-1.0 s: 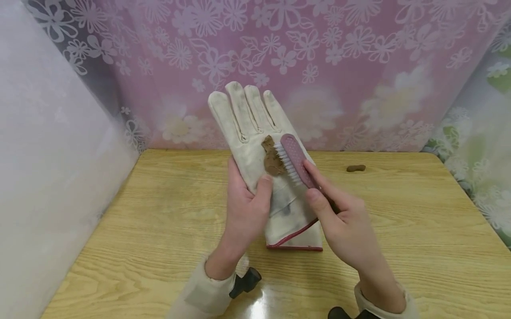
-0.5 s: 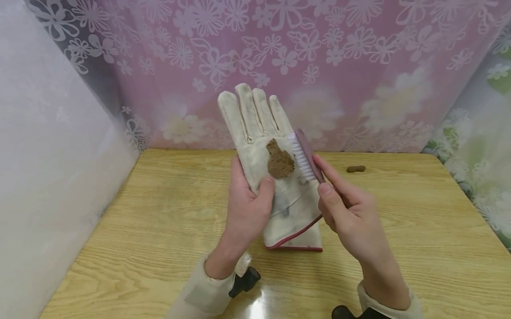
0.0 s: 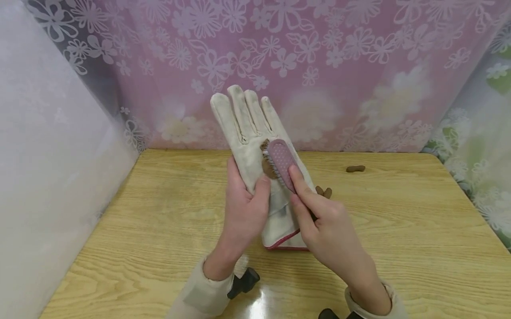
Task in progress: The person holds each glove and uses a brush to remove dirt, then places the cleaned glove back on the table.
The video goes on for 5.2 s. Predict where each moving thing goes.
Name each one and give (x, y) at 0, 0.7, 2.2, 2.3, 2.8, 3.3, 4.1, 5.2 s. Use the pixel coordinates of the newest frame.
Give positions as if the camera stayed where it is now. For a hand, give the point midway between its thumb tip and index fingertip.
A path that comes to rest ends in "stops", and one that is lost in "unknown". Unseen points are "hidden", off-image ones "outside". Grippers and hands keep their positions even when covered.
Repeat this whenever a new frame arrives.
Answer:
cream work glove with red trim and grey stains: (264, 168) (266, 168) (270, 169) (272, 169) (270, 167) (275, 167) (264, 166) (286, 178)
pink scrub brush with white bristles: (286, 170) (283, 171) (304, 161) (305, 160) (292, 173) (290, 174) (287, 179) (302, 163)
brown clump of mud: (268, 162) (266, 167) (278, 162) (281, 164) (270, 167) (272, 171) (261, 165) (289, 172)
left hand: (268, 161) (265, 162) (272, 162) (275, 165) (266, 162) (269, 162) (258, 157) (285, 167)
right hand: (296, 185) (292, 184) (318, 167) (319, 165) (304, 185) (303, 189) (297, 193) (311, 179)

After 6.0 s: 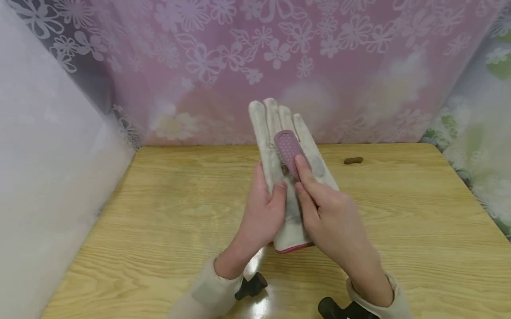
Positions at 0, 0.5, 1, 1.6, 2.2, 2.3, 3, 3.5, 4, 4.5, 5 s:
cream work glove with red trim and grey stains: (289, 177) (285, 183) (267, 168) (272, 171) (274, 176) (276, 177) (271, 167) (265, 167) (279, 171) (255, 159) (286, 187)
pink scrub brush with white bristles: (292, 159) (293, 160) (270, 181) (298, 154) (290, 167) (290, 165) (291, 171) (291, 172) (309, 159) (270, 179) (296, 161)
brown clump of mud: (285, 168) (286, 169) (273, 157) (276, 153) (267, 164) (270, 166) (271, 168) (263, 159) (292, 169) (245, 166) (278, 163)
left hand: (284, 165) (283, 168) (260, 157) (271, 160) (274, 164) (279, 166) (275, 165) (264, 159) (283, 171) (252, 155) (284, 175)
right hand: (300, 176) (297, 177) (279, 197) (313, 164) (299, 179) (300, 179) (298, 186) (299, 183) (314, 169) (278, 193) (305, 171)

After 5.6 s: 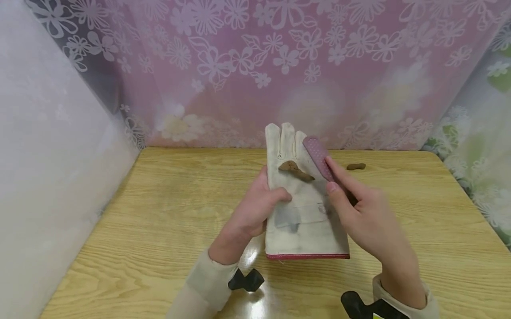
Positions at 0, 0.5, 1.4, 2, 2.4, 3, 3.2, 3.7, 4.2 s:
cream work glove with red trim and grey stains: (302, 195) (282, 190) (276, 166) (290, 186) (289, 179) (281, 172) (270, 166) (280, 173) (292, 170)
pink scrub brush with white bristles: (323, 164) (302, 179) (295, 171) (310, 184) (312, 174) (312, 163) (321, 159) (298, 159) (312, 150)
brown clump of mud: (295, 170) (289, 163) (279, 149) (284, 166) (286, 158) (285, 149) (295, 144) (282, 156) (301, 154)
left hand: (296, 178) (277, 171) (277, 158) (286, 168) (281, 162) (272, 156) (262, 152) (281, 163) (291, 166)
right hand: (331, 171) (313, 190) (305, 183) (320, 194) (328, 183) (334, 170) (335, 169) (304, 171) (315, 166)

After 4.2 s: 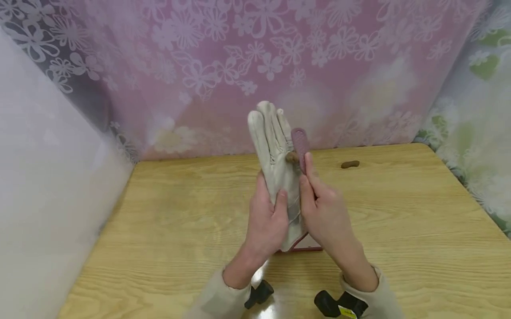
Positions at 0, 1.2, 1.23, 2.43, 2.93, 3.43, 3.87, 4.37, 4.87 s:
cream work glove with red trim and grey stains: (283, 175) (279, 191) (279, 192) (268, 183) (264, 178) (280, 189) (293, 197) (297, 197) (272, 183)
pink scrub brush with white bristles: (302, 154) (291, 172) (288, 172) (273, 188) (273, 185) (278, 184) (304, 166) (305, 166) (297, 182)
brown clump of mud: (291, 159) (276, 172) (273, 173) hidden hidden hidden (290, 174) (291, 175) (274, 174)
left hand: (283, 172) (276, 173) (276, 173) (261, 168) (261, 168) unknown
right hand: (306, 169) (303, 180) (301, 181) (287, 196) (290, 189) (294, 190) (313, 170) (315, 171) (309, 185)

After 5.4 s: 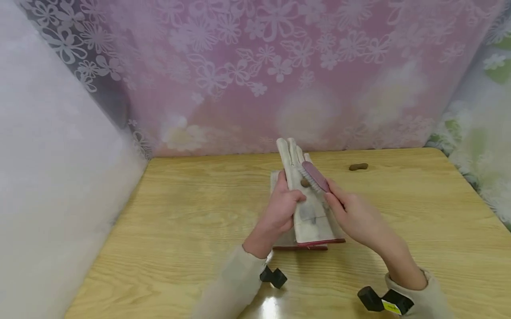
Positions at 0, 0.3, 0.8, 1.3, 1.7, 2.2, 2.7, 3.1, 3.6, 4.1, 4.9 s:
cream work glove with red trim and grey stains: (309, 197) (323, 193) (326, 197) (328, 203) (322, 198) (290, 184) (254, 188) (242, 202) (248, 210) stops
pink scrub brush with white bristles: (318, 181) (334, 179) (342, 180) (352, 182) (357, 185) (354, 191) (352, 188) (355, 185) (365, 183) (350, 195) hidden
brown clump of mud: (305, 183) (323, 179) (334, 180) (340, 184) (350, 206) hidden hidden hidden hidden hidden hidden
left hand: (304, 179) (315, 177) (321, 180) (324, 185) (317, 181) (283, 167) (249, 172) (239, 189) (233, 193) (230, 191) unknown
right hand: (329, 187) (344, 184) (353, 185) (360, 187) (363, 192) (361, 197) (361, 191) (365, 186) (371, 195) (358, 197) unknown

